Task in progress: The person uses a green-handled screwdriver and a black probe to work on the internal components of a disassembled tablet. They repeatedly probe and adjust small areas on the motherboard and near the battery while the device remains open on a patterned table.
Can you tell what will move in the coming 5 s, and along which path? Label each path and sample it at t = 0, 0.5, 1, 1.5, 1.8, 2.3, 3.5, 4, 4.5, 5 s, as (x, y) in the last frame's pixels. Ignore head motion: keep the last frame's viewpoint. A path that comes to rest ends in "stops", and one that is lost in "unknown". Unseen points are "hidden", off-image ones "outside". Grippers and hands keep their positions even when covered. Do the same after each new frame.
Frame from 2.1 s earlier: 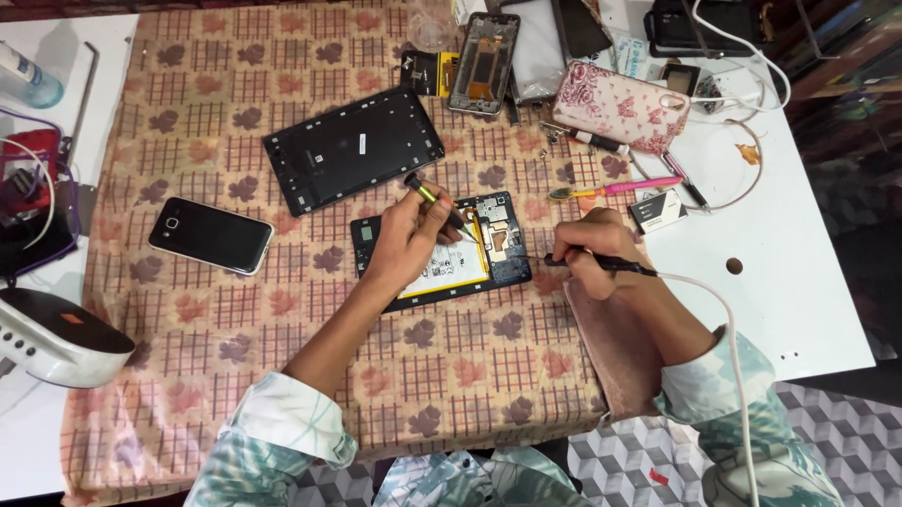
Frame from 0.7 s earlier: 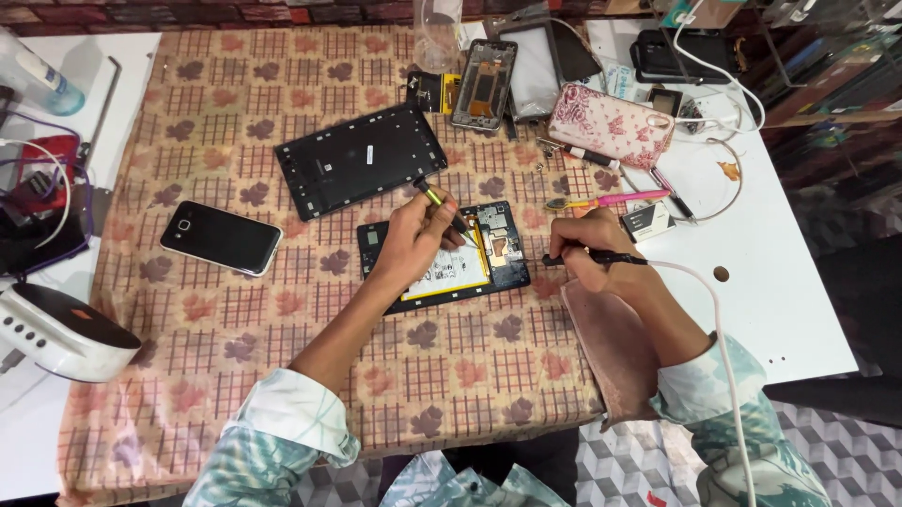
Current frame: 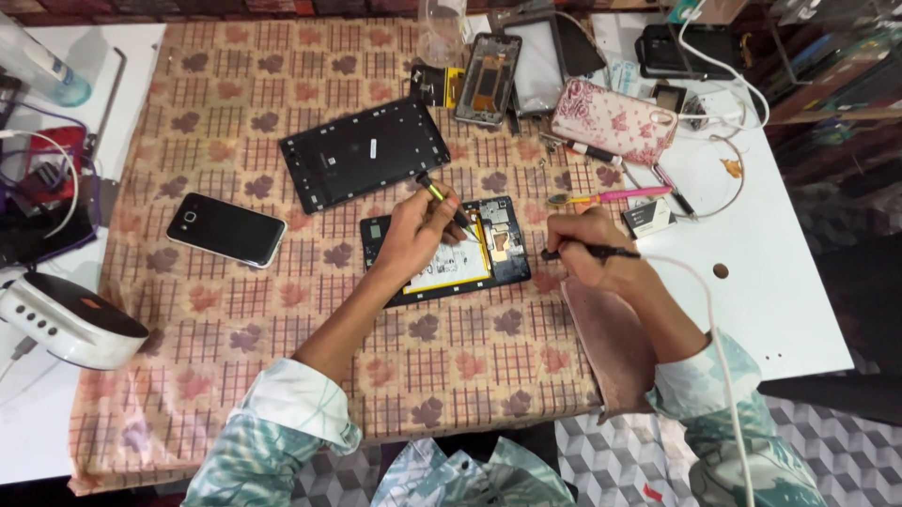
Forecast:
black probe with white cord: (588, 251) (591, 258) stops

